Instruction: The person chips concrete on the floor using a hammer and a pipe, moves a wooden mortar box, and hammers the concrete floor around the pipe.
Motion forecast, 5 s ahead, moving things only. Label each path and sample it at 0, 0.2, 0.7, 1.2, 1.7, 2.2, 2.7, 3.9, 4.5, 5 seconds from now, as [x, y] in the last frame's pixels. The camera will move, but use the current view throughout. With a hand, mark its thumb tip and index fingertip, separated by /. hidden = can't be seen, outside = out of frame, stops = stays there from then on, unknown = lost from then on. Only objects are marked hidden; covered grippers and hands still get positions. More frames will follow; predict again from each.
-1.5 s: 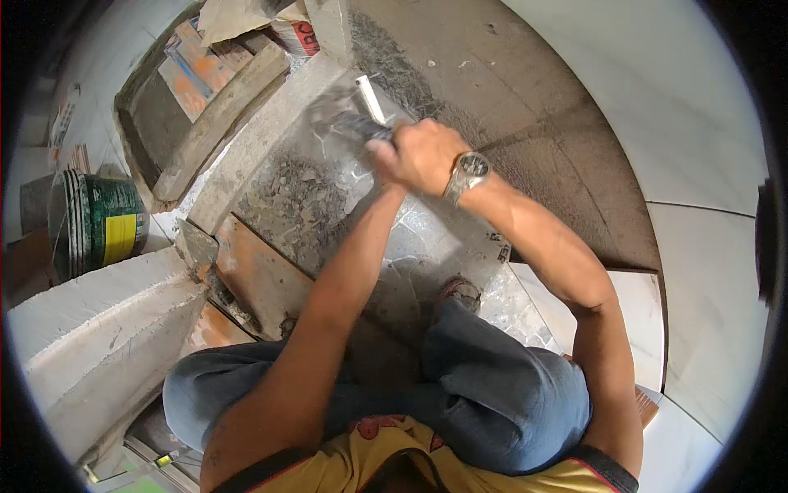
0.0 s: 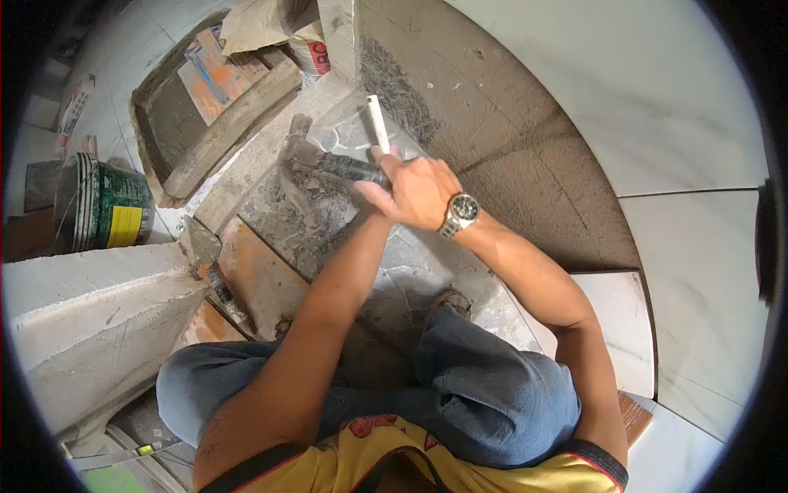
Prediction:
claw hammer with black grip: [339, 166] [378, 133] [384, 143] [365, 220] [373, 200] [366, 201] [363, 193] [355, 190] [402, 198] [432, 165]
short white plastic pipe with nail: [379, 126] [376, 112] [361, 144] [362, 137] [394, 148] [401, 150] [396, 147] [403, 148] [408, 149] [407, 166]
left hand: [406, 153]/[383, 150] [406, 150]/[388, 148] [393, 159]/[385, 151] [381, 151]/[377, 158] [410, 167]/[404, 177] [405, 183]/[428, 168] [418, 175]/[403, 164] [432, 175]/[414, 174] [436, 183]/[416, 175] [425, 180]/[410, 178]
right hand: [364, 186]/[383, 154] [384, 148]/[413, 155] [389, 169]/[412, 180] [380, 244]/[398, 245] [393, 235]/[413, 224] [393, 235]/[414, 210] [392, 220]/[416, 198] [380, 222]/[414, 203] [417, 218]/[436, 192] [434, 189]/[455, 197]

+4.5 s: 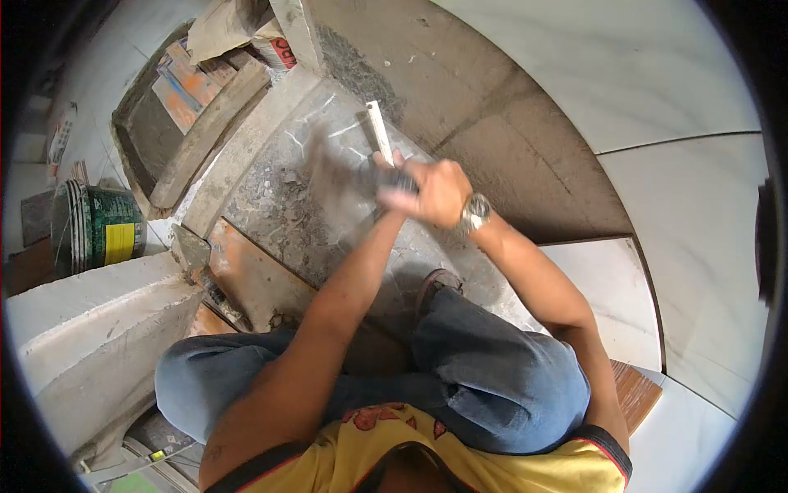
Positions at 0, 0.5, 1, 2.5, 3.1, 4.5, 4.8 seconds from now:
claw hammer with black grip: [367, 180] [400, 144] [394, 154] [368, 147] [343, 150] [330, 153] [392, 140]
short white plastic pipe with nail: [379, 131] [380, 148] [371, 151] [375, 122] [377, 128] [378, 132] [380, 149]
left hand: [412, 162]/[391, 156] [399, 160]/[386, 160] [389, 153]/[379, 156] [408, 152]/[392, 153] [405, 160]/[390, 157] stops
right hand: [382, 198]/[405, 170] [404, 167]/[430, 174] [399, 178]/[424, 185] [382, 167]/[412, 159] [361, 178]/[401, 176] [355, 190]/[391, 181] [399, 163]/[427, 167]

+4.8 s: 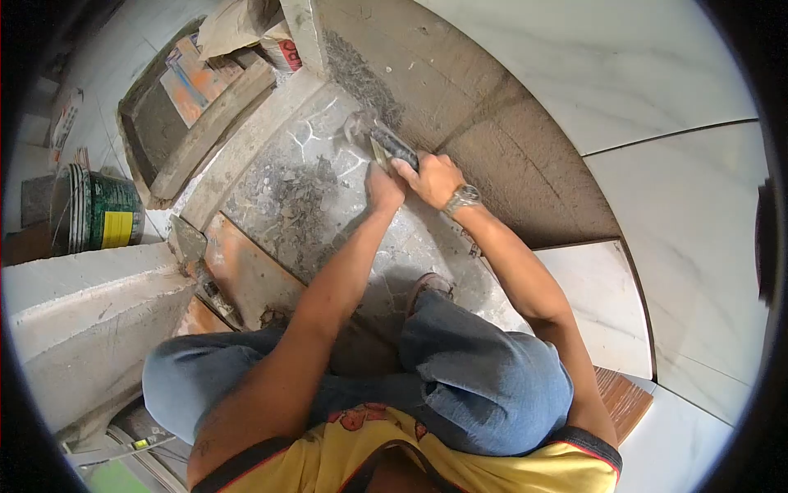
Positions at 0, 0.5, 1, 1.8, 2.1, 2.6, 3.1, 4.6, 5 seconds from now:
claw hammer with black grip: [389, 143] [361, 189] [357, 146] [379, 152] [317, 184] [351, 164] [369, 152] [341, 158] [348, 159]
short white plastic pipe with nail: [378, 153] [372, 142] [372, 129] [380, 129] [380, 148] [382, 144] stops
left hand: [403, 165]/[389, 161] [387, 159]/[389, 173] [410, 160]/[405, 168] [411, 167]/[396, 166] [413, 173]/[401, 174] [416, 170]/[405, 172] [419, 161]/[407, 161] [408, 172]/[399, 179] [408, 168]/[399, 174]
right hand: [396, 165]/[423, 171] [369, 213]/[390, 211] [365, 164]/[394, 161] [386, 170]/[417, 170] [342, 205]/[373, 181] [365, 181]/[403, 182] [378, 168]/[413, 175] [360, 182]/[392, 176] [362, 177]/[396, 176]

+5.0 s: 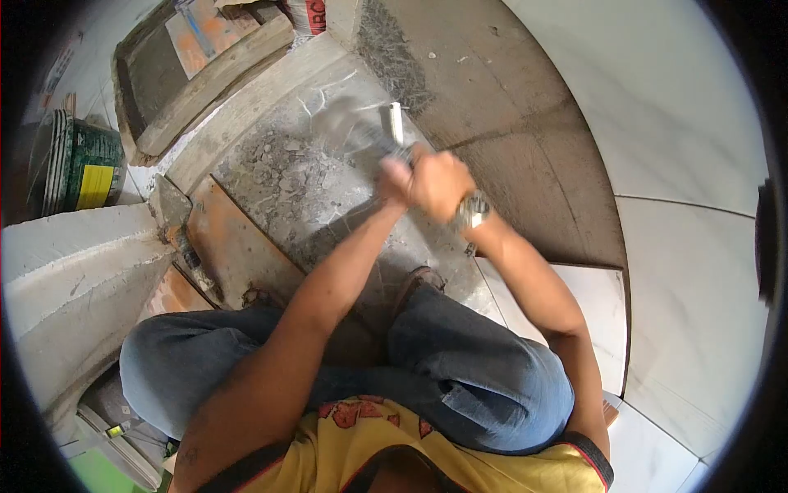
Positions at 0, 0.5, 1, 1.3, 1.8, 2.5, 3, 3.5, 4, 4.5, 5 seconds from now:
claw hammer with black grip: [373, 142] [399, 133] [411, 125] [361, 178] [310, 194] [336, 191] [346, 134] [385, 120] [387, 135] [332, 155] [357, 139]
short white plastic pipe with nail: [396, 124] [399, 115] [400, 106] [366, 126] [368, 101] [375, 107] [384, 106] [383, 97] [391, 111] [385, 112] [382, 110]
left hand: [423, 159]/[411, 162] [424, 160]/[407, 161] [424, 162]/[410, 158] [388, 143]/[387, 150] [382, 121]/[379, 129] [388, 124]/[384, 134] [412, 136]/[399, 133] [421, 143]/[412, 141] [416, 141]/[407, 140] [408, 135]/[399, 141] [418, 142]/[405, 150]
right hand: [387, 164]/[419, 168] [402, 146]/[429, 157] [414, 148]/[437, 161] [376, 217]/[395, 205] [337, 239]/[384, 220] [349, 224]/[380, 218] [369, 157]/[403, 146] [391, 138]/[423, 138] [395, 162]/[424, 157] [352, 186]/[393, 170] [371, 159]/[403, 145]

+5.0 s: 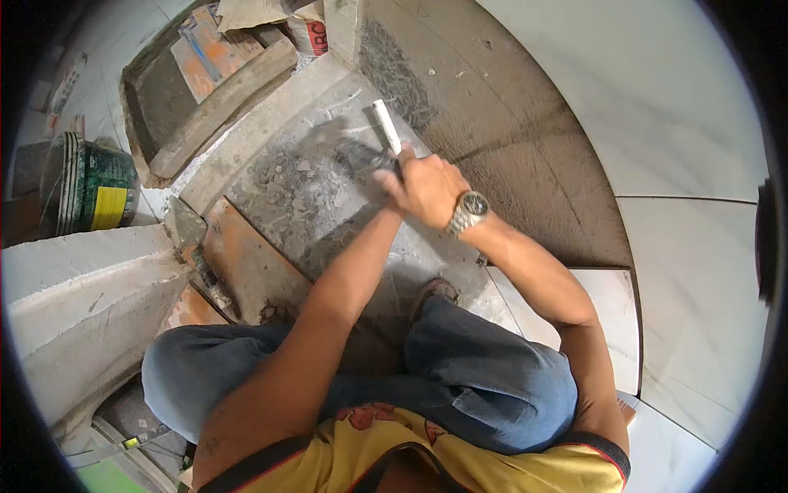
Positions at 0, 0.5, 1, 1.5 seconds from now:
claw hammer with black grip: [364, 158] [327, 183] [355, 176] [407, 140]
left hand: [424, 157]/[412, 165] [427, 160]/[414, 169] [423, 151]/[409, 152] [429, 149]/[411, 145]
right hand: [379, 177]/[410, 162] [360, 202]/[397, 180] [378, 185]/[411, 174] [402, 166]/[429, 173]

